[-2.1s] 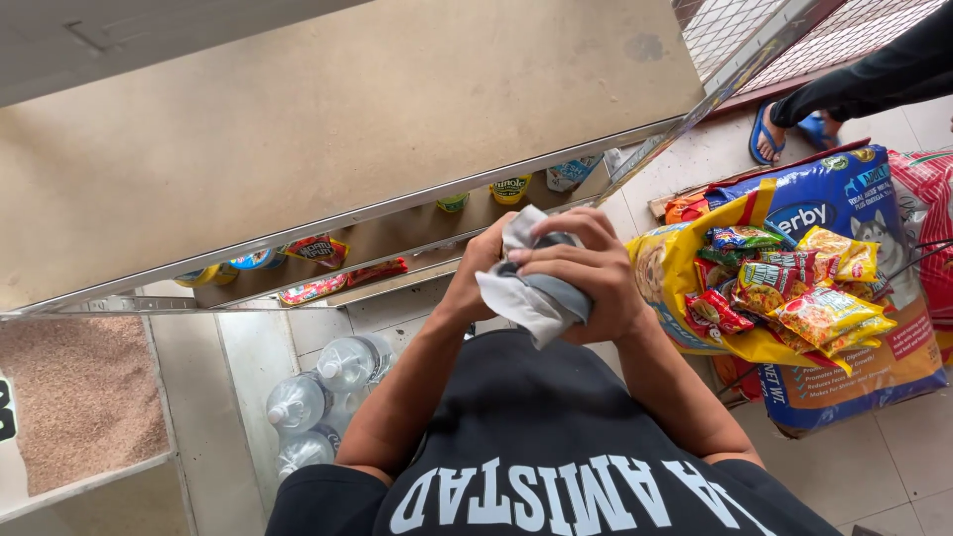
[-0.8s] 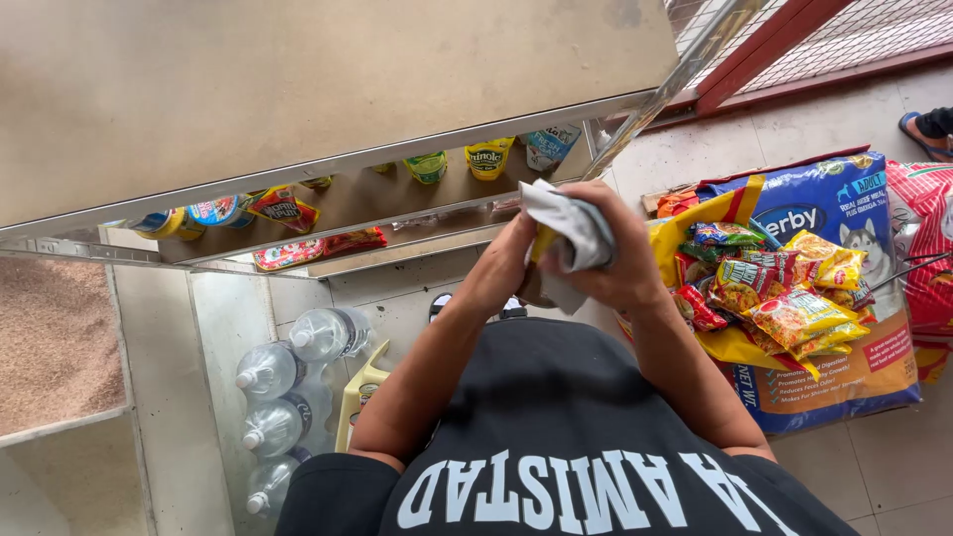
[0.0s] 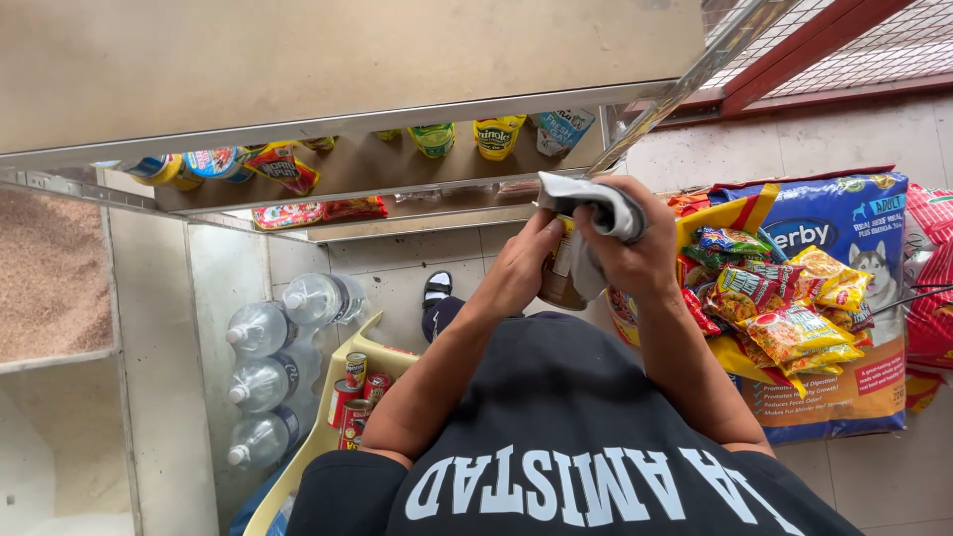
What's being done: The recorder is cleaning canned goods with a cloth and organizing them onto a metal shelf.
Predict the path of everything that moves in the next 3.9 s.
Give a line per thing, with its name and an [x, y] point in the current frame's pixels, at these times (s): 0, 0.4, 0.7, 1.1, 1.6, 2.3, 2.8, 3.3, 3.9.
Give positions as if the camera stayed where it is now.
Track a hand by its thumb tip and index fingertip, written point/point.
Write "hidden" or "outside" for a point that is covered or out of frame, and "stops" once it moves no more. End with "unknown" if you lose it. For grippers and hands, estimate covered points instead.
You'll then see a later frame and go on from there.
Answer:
gray and white cleaning cloth: [599, 220] [590, 208] [589, 212] [585, 218] [627, 199] [583, 228] [588, 215] [607, 197] [573, 237]
Star beef loaf can: [563, 265] [552, 243] [549, 244] [560, 224] [550, 235] [547, 247] stops
left hand: [563, 219]/[578, 207] [533, 202]/[550, 210] [535, 205]/[548, 210] [551, 205]/[557, 203] [537, 203]/[558, 202] [539, 202]/[563, 209] [554, 219]/[552, 208] [534, 208]/[546, 206] [532, 192]/[547, 203]
right hand: [571, 214]/[580, 190] [567, 272]/[585, 198] [560, 227]/[585, 171] [532, 264]/[569, 167] [677, 183]/[645, 169] [541, 248]/[565, 183] [564, 219]/[575, 187] [628, 182]/[616, 173] [532, 303]/[562, 177]

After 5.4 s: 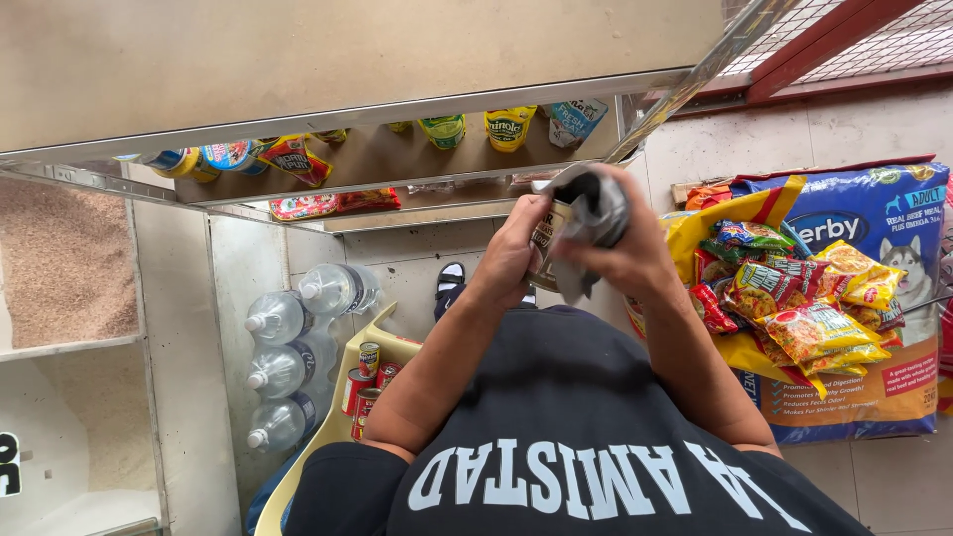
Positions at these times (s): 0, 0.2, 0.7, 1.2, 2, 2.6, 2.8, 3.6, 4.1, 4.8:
gray and white cleaning cloth: [587, 217] [592, 211] [581, 220] [572, 231] [632, 202] [577, 217] [605, 197] [580, 221] [609, 192] [585, 235]
Star beef loaf can: [549, 244] [550, 247] [547, 250] [544, 245] [574, 234] [547, 231] [559, 244] [550, 220] [567, 239] [552, 230]
left hand: [541, 196]/[546, 212] [550, 204]/[552, 208] [549, 183]/[555, 203] [556, 187]/[559, 204] [562, 187]/[562, 185] [542, 174]/[552, 186] [553, 187]/[559, 201] [537, 166]/[574, 184] [591, 192]/[579, 199] [565, 260]/[568, 193]
right hand: [542, 256]/[577, 165] [551, 217]/[577, 192] [543, 260]/[574, 161] [547, 304]/[569, 171] [678, 185]/[645, 176] [539, 284]/[584, 163] [573, 207]/[604, 166] [553, 270]/[587, 159] [579, 204]/[609, 162] [566, 263]/[573, 201]

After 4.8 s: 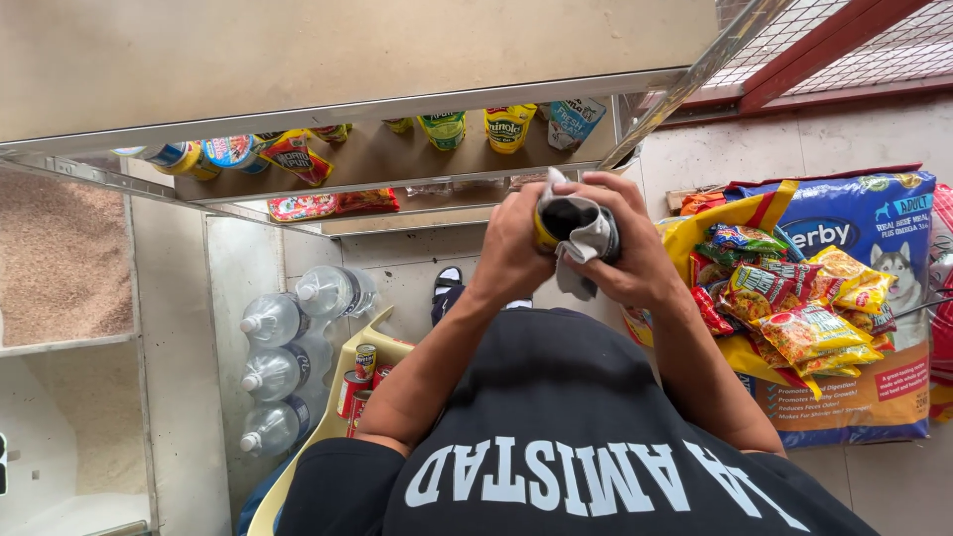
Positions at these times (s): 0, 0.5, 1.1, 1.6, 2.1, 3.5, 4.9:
gray and white cleaning cloth: [578, 232] [573, 251] [563, 227] [542, 236] [514, 259] [568, 213] [520, 218]
Star beef loaf can: [545, 228] [548, 246] [522, 219] [512, 225] hidden [505, 171] [497, 202]
left hand: [558, 257]/[561, 191] [571, 263]/[568, 197] [547, 257]/[545, 189] [534, 259]/[544, 194] [519, 271]/[544, 209] [512, 215]/[491, 158] [528, 231]/[522, 167]
right hand: [558, 260]/[567, 197] [547, 280]/[552, 230] [530, 244]/[548, 201] [514, 237]/[538, 205] [482, 263]/[507, 233] [609, 214]/[573, 219] [488, 263]/[502, 223]

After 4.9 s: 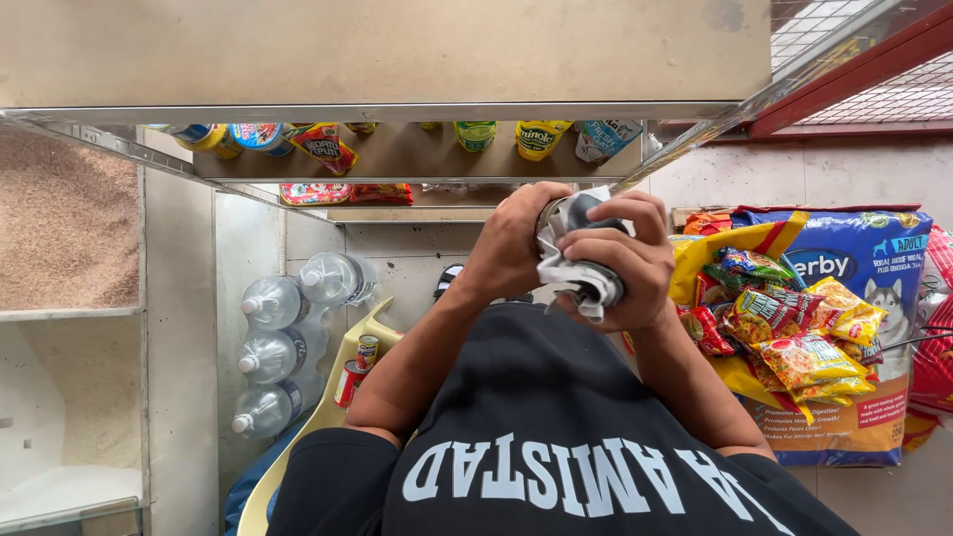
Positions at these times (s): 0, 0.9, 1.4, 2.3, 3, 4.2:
gray and white cleaning cloth: [584, 253] [529, 192] [544, 207] [491, 202] [542, 194] [608, 218]
Star beef loaf can: [548, 228] [501, 211] [470, 196] [452, 235] [479, 230] [515, 214]
left hand: [575, 258]/[578, 197] [508, 236]/[512, 177] [490, 229]/[462, 141] [458, 169]/[501, 165] [474, 173]/[501, 166] [473, 165]/[534, 179]
right hand: [550, 296]/[563, 255] [490, 226]/[536, 157] [553, 184]/[545, 187] [459, 184]/[489, 165] [589, 175]/[567, 167] [643, 172]/[625, 158]

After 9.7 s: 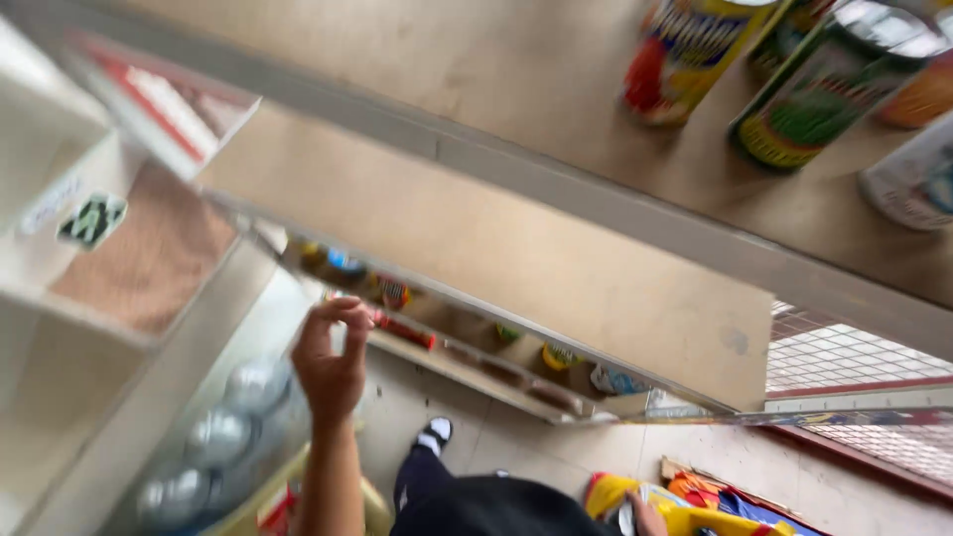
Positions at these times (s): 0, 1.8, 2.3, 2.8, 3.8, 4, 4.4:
gray and white cleaning cloth: [622, 517] hidden hidden hidden outside [566, 493] outside
yellow and green can: hidden [373, 503] [364, 494] outside outside outside [519, 532]
left hand: [369, 335]/[363, 320] [366, 495]/[380, 514] [354, 488]/[367, 503] outside [491, 517]/[528, 532] [512, 504]/[552, 534] [514, 456]/[561, 491]

